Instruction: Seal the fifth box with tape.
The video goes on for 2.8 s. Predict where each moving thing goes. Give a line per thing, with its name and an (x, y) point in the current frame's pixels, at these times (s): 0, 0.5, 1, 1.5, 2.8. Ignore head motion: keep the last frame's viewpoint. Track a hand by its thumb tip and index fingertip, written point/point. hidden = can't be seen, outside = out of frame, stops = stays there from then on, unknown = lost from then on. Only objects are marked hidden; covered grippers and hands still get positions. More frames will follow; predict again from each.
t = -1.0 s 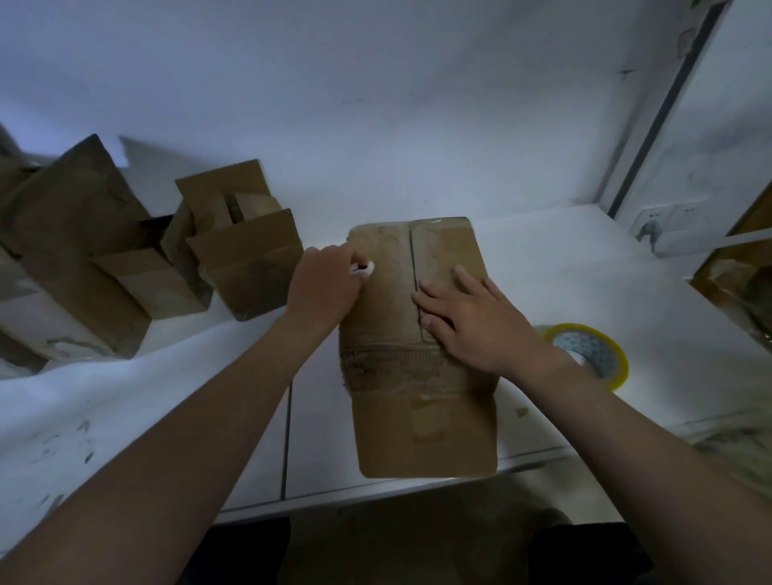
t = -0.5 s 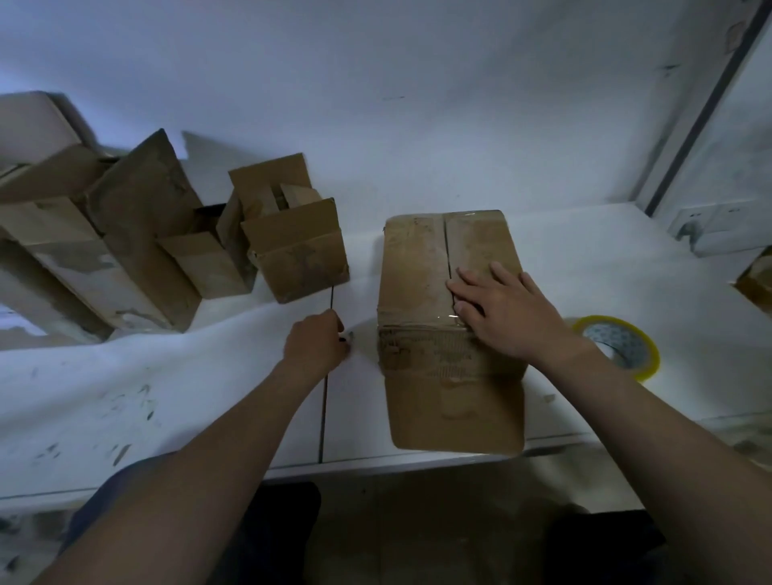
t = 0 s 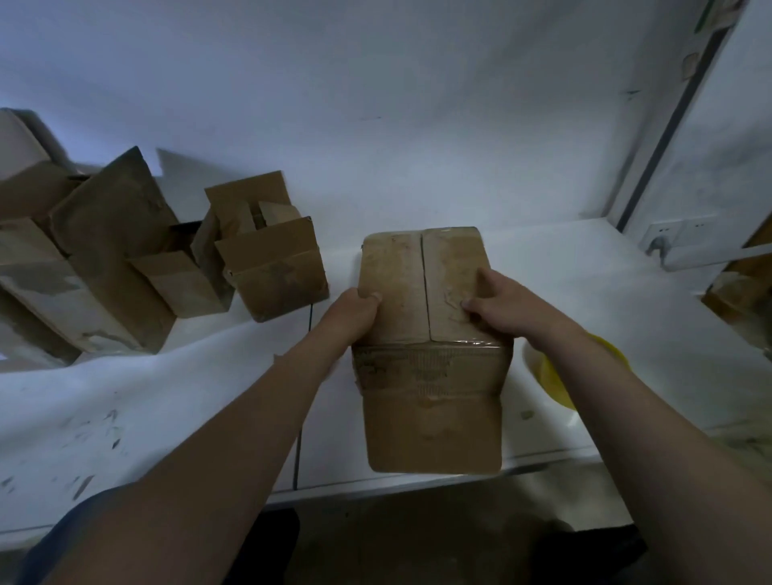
brown cardboard box: (429, 332) (441, 195) (445, 174) (451, 177) (426, 288)
left hand: (379, 290)/(373, 297) (376, 224)/(346, 154) (332, 129)/(330, 138) (367, 243)/(348, 197) (384, 333)/(380, 304)
right hand: (462, 305)/(463, 282) (485, 225)/(547, 149) (603, 127)/(559, 133) (533, 236)/(559, 184) (508, 319)/(489, 295)

